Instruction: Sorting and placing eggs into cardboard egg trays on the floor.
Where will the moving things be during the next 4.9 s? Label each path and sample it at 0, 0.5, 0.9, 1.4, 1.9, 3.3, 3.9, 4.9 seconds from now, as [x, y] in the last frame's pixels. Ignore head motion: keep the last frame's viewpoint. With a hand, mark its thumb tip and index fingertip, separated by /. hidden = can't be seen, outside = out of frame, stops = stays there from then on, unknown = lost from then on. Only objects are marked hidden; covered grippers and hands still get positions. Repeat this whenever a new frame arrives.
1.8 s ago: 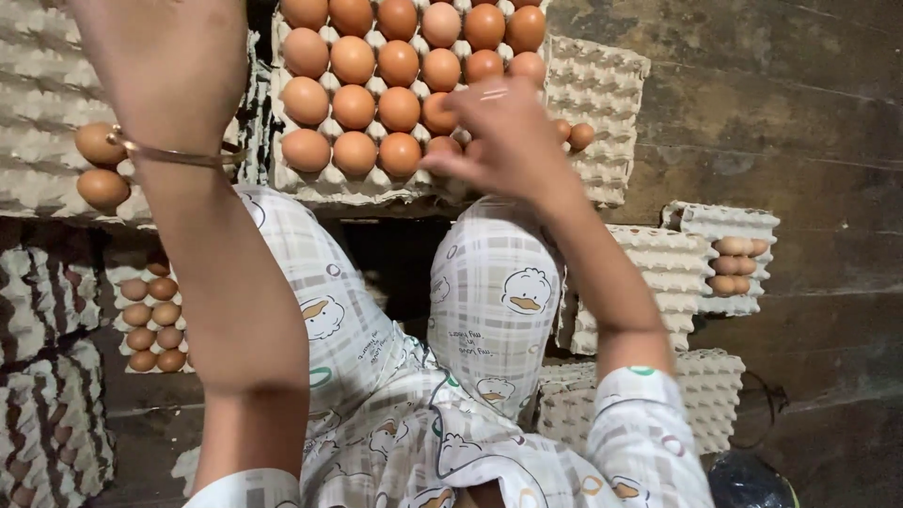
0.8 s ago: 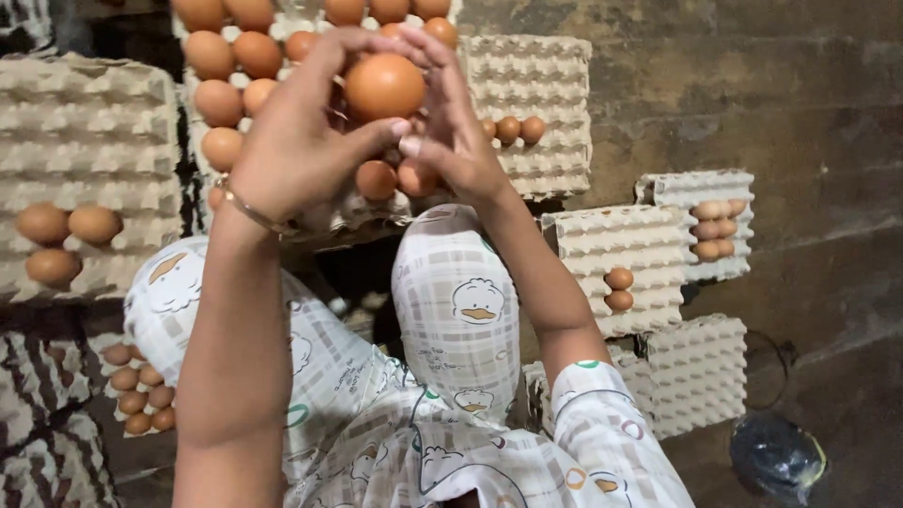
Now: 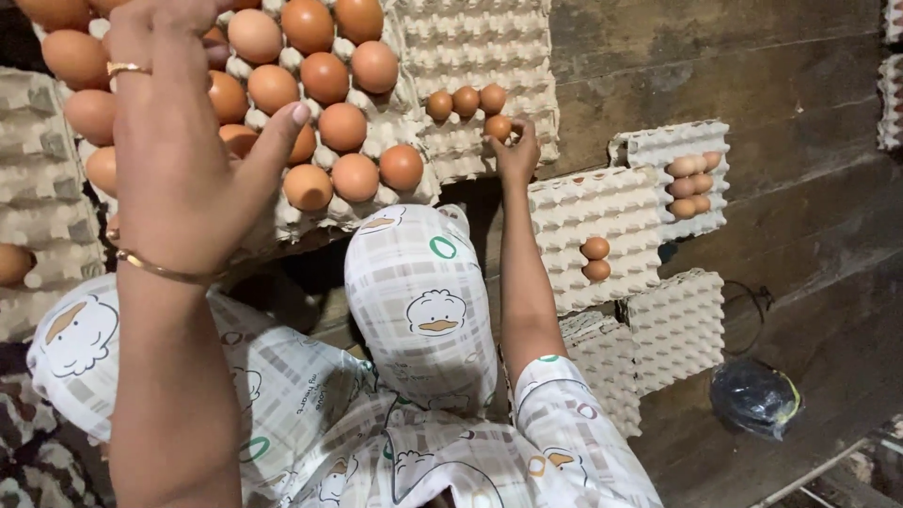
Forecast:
left hand: [292, 108]/outside [267, 77]/outside outside outside outside outside outside outside
right hand: [489, 136]/[512, 120] [492, 128]/[512, 114] [511, 77]/[518, 49] [427, 181]/[426, 131] [432, 164]/[436, 96] outside outside outside

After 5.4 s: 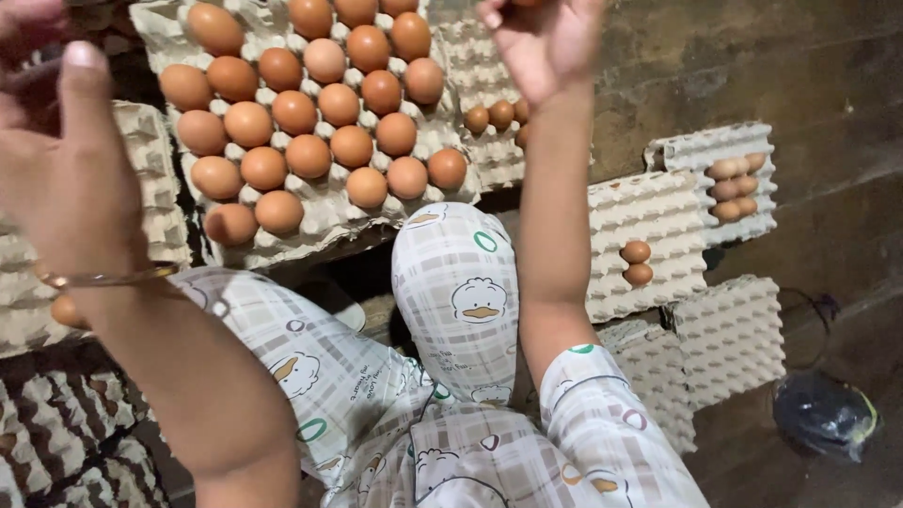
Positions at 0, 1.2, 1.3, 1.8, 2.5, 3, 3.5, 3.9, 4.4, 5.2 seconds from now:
brown egg: hidden [538, 104] [538, 101] [531, 117] [510, 163] stops
brown egg: [279, 69] [279, 69] [279, 69] [279, 69] [287, 81] [143, 87] [84, 133] outside outside [103, 284]
brown egg: [279, 212] [279, 212] [279, 212] [279, 212] [279, 212] [279, 212] [279, 212] [279, 212] [279, 212] [235, 203]
left hand: [80, 54]/[55, 12] [133, 48]/[121, 8] [127, 41]/outside [52, 30]/outside outside [163, 76]/[180, 51] [195, 116]/[157, 57] outside/[40, 22] outside [141, 269]/[91, 279]

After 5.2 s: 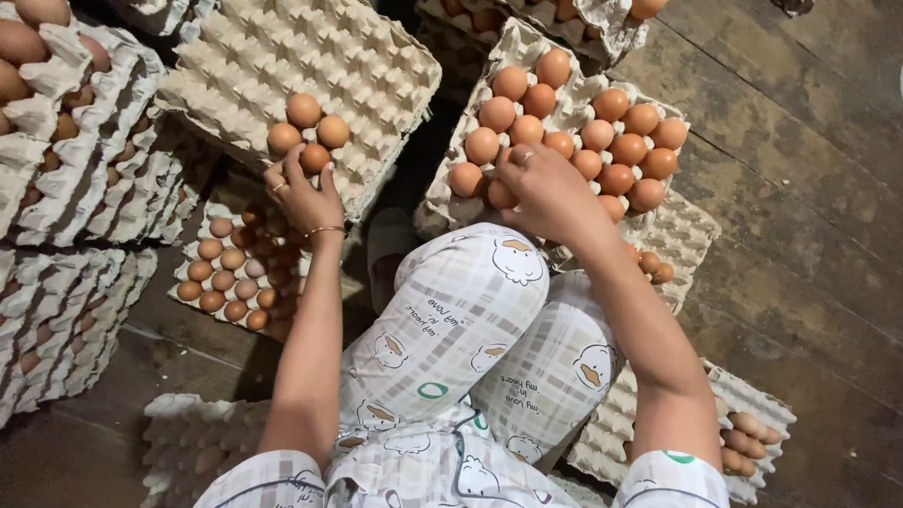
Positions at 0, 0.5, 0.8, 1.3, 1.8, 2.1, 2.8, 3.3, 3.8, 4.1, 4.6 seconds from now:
brown egg: [315, 158] [310, 157] [242, 214] [304, 260] [315, 256] [323, 253] stops
brown egg: [502, 193] [520, 160] [528, 148] [526, 142] [521, 148] [505, 159] [313, 152] [309, 141] [318, 142] stops
brown egg: [464, 179] [464, 179] [464, 179] [464, 179] [464, 179] [464, 179] [464, 179] [464, 179] [477, 163] [463, 153] [496, 159]
left hand: [333, 165]/[304, 146] [324, 165]/[290, 149] [257, 217]/[232, 207] [308, 269]/[296, 252] [316, 248]/[289, 225] [410, 195]/[400, 160] [334, 162]/[309, 136] [334, 156]/[312, 128] [487, 181]/[479, 145] [480, 171]/[480, 130] [491, 168]/[510, 132]
right hand: [506, 220]/[504, 180] [516, 187]/[513, 139] [513, 173]/[513, 129] [509, 161]/[509, 120] [519, 170]/[512, 122] [518, 183]/[514, 133] [523, 154]/[518, 126] [522, 201]/[509, 160] [603, 236]/[612, 210] [612, 250]/[611, 235] [618, 263]/[612, 234]

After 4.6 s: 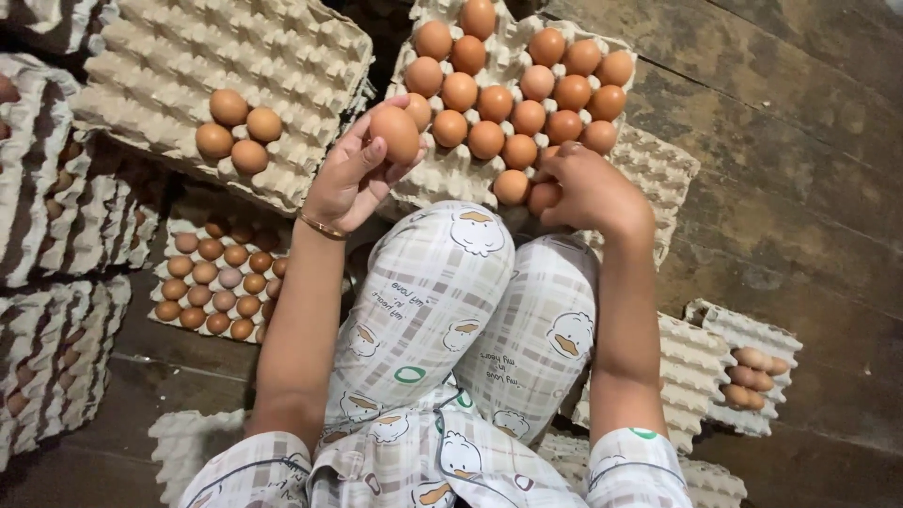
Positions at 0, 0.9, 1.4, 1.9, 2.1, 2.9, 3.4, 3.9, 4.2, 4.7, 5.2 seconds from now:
brown egg: [394, 134] [268, 173] [273, 169] [294, 168] stops
brown egg: [545, 199] [600, 98] [594, 99] [532, 121] [560, 130] [593, 57] [569, 46] [387, 82] [293, 144] [296, 145] [280, 101]
left hand: [380, 144]/[403, 102] [286, 182]/[257, 163] [285, 179]/[255, 150] [540, 167]/[548, 88] [577, 174]/[607, 95] [607, 20]/[620, 20] [591, 2]/[600, 5] [404, 102]/[382, 63] [314, 158]/[290, 129] [305, 155]/[288, 126] [295, 116]/[275, 85]
right hand: [555, 217]/[544, 188] [616, 118]/[598, 68] [592, 130]/[591, 67] [567, 127]/[540, 110] [573, 143]/[576, 85] [651, 45]/[638, 7] [580, 69]/outside [513, 107]/[526, 38] [505, 106]/[502, 55] [507, 113]/[507, 66] [506, 120]/[508, 72]

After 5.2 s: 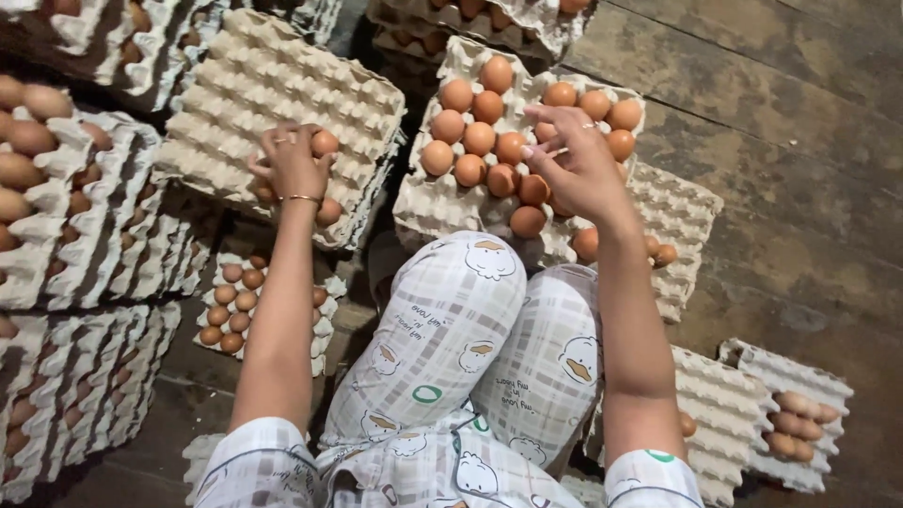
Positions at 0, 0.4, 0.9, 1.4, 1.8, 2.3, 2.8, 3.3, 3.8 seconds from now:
brown egg: [468, 169] [482, 170] [481, 141] [446, 160] [361, 164] [334, 179] [337, 178] [337, 175] [345, 176]
brown egg: [502, 179] [511, 178] [564, 127] [531, 150] [508, 152] [497, 148] [495, 145] [480, 146] [470, 159]
left hand: [336, 157]/[320, 131] [478, 191]/[491, 148] [484, 163]/[485, 123] [427, 150]/[461, 132] [378, 177]/[359, 145] [348, 185]/[331, 166] [355, 180]/[330, 167] [236, 197]/[219, 190] [351, 192]/[337, 160]
right hand: [524, 156]/[525, 112] [520, 194]/[521, 159] [549, 153]/[565, 106] [547, 113]/[528, 126] [505, 158]/[501, 132] [497, 153]/[496, 125] [492, 150]/[495, 121] [484, 170]/[483, 119] [478, 187]/[477, 136]

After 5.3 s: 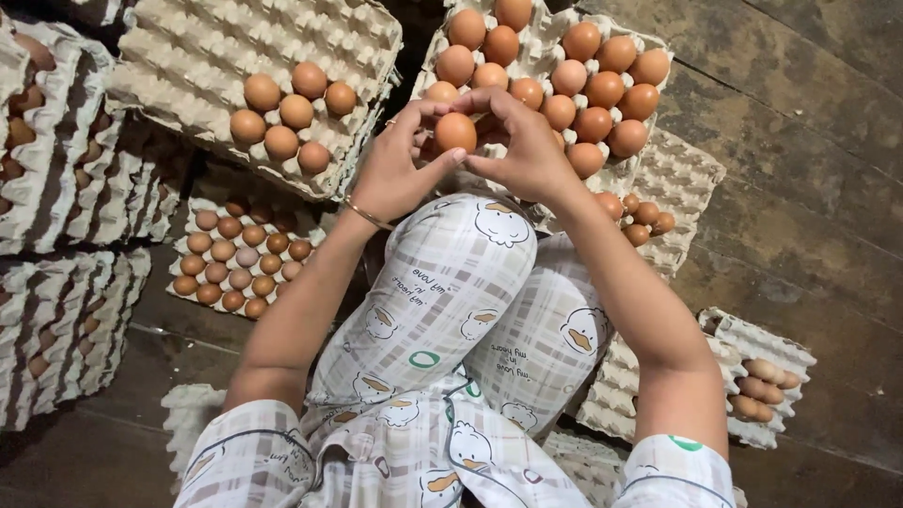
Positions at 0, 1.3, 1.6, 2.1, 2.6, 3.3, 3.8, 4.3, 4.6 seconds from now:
brown egg: [454, 133] hidden [339, 124] stops
light brown egg: [490, 78] [490, 78] [490, 78] [511, 80] [449, 117] [455, 135] [466, 128] [435, 135] hidden
brown egg: [525, 93] [525, 93] [525, 93] [525, 93] [532, 103] [531, 129] [517, 106] [468, 114] [259, 90]
left hand: [454, 160]/[443, 113] [390, 110]/[371, 65] [499, 96]/[508, 54] [503, 101]/[522, 57] [455, 82]/[463, 91] [413, 79]/[460, 103] [458, 113]/[480, 86] [473, 131]/[460, 105] [265, 102]/[245, 90]
right hand: [460, 163]/[456, 109] [598, 115]/[606, 115] [596, 125]/[607, 107] [586, 128]/[598, 103] [540, 130]/[543, 80] [563, 69]/[528, 109] [524, 132]/[530, 74] [483, 145]/[483, 85] [490, 145]/[485, 103]

